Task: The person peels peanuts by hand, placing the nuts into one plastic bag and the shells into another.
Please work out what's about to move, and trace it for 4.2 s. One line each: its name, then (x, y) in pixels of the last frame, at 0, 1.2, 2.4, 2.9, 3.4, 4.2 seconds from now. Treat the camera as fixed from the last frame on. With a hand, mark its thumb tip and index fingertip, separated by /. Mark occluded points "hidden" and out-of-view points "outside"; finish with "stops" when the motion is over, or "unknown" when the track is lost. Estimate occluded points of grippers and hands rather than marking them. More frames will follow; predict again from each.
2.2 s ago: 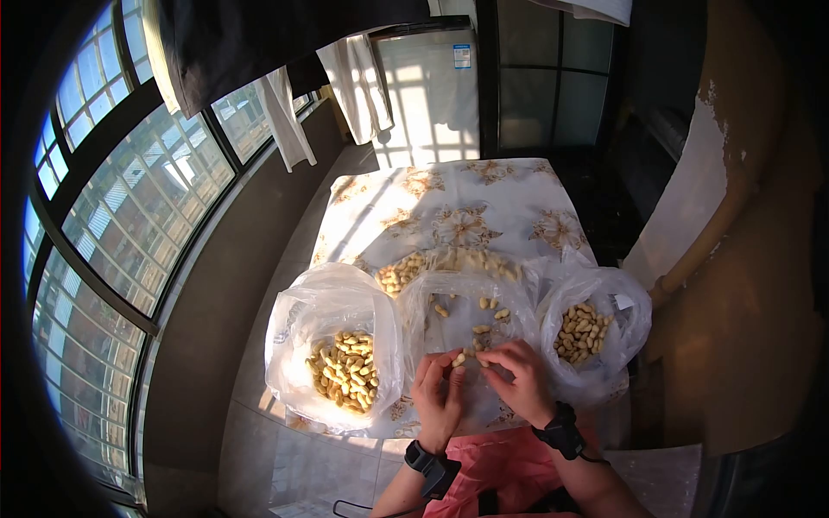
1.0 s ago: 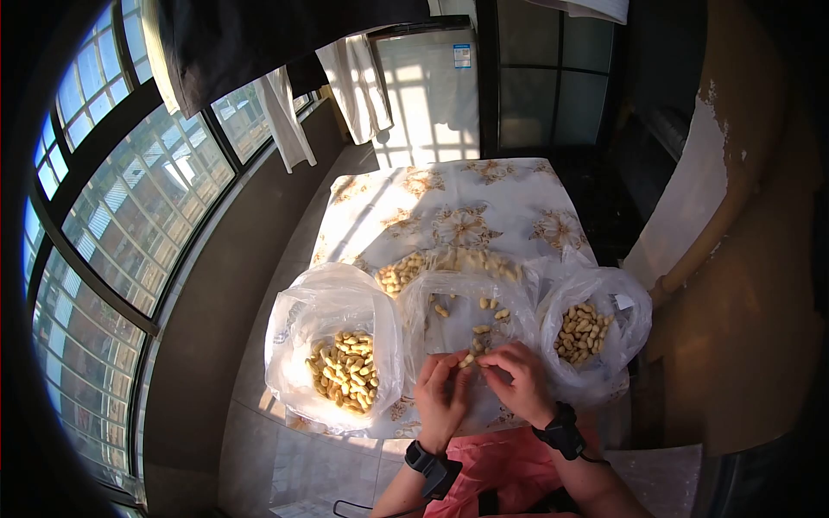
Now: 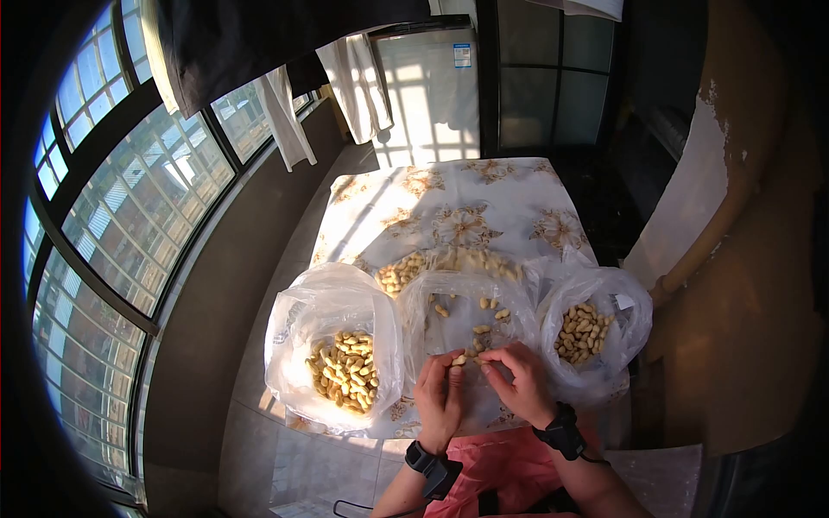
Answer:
left hand: (459, 365)/(460, 352) (461, 367)/(460, 354) (391, 382)/(377, 366) (475, 370)/(479, 361) stops

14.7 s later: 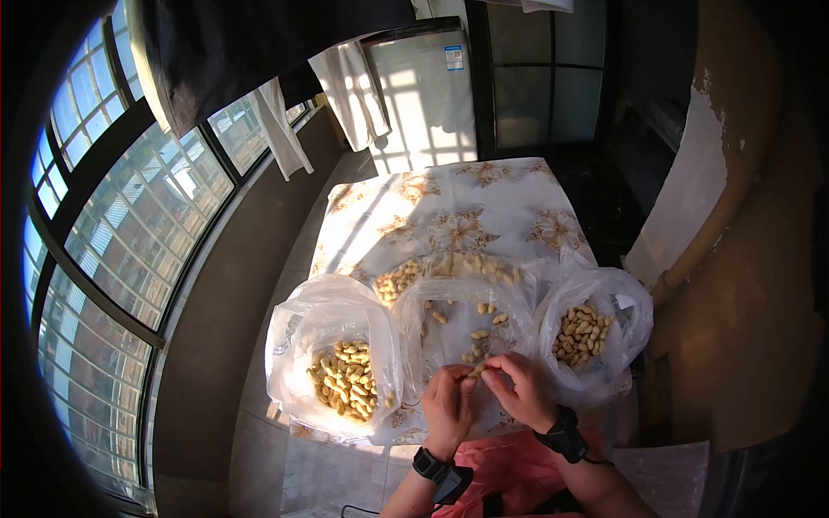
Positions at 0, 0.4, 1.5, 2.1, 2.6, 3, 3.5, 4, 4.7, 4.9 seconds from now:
slender peanut in shell: (475, 372) (476, 371) (476, 373) (472, 376) (479, 388) (540, 382) hidden hidden hidden hidden
small bunch of peanuts: (488, 320) (488, 320) (488, 320) (488, 320) (488, 320) (488, 320) (488, 320) (488, 320) (485, 335) (484, 339)
left hand: (471, 374)/(467, 370) (469, 375)/(467, 370) (467, 374)/(464, 372) (469, 375)/(465, 375) (474, 389)/(472, 382) (533, 385)/(532, 375) (571, 355)/(570, 339) (480, 349)/(482, 333) (496, 347)/(502, 319) (487, 359)/(493, 335)
right hand: (483, 374)/(485, 365) (483, 374)/(485, 367) (483, 375)/(485, 369) (485, 377)/(484, 369) (485, 378)/(485, 371) (486, 392)/(484, 372) (483, 398)/(483, 366) (488, 376)/(488, 366) (502, 361)/(504, 337) (497, 362)/(503, 337)

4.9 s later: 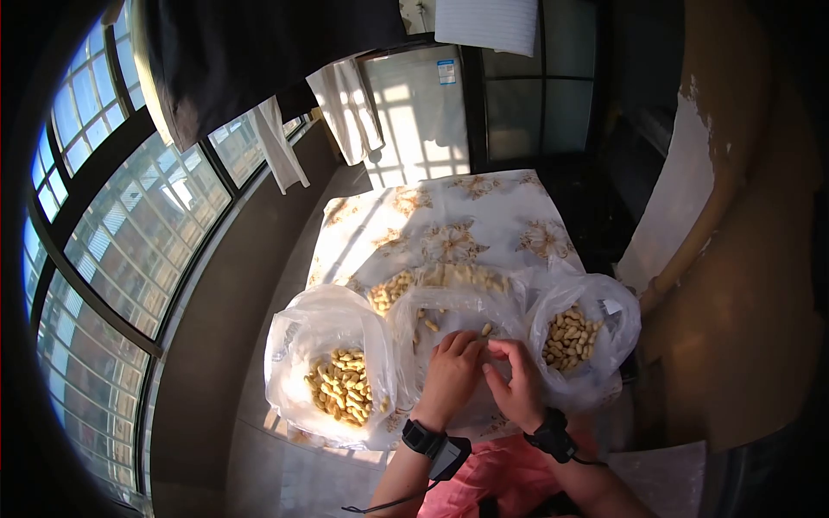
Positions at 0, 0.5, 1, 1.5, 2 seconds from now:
small bunch of peanuts: (475, 346) (472, 356) (473, 359) (479, 373) (468, 369)
left hand: (478, 365)/(483, 341) (463, 383)/(459, 349) (459, 377)/(456, 348) (453, 384)/(463, 361) (441, 396)/(453, 372)
right hand: (487, 367)/(492, 343) (482, 372)/(481, 342) (476, 376)/(477, 349) (473, 380)/(473, 365) (488, 375)/(478, 364)

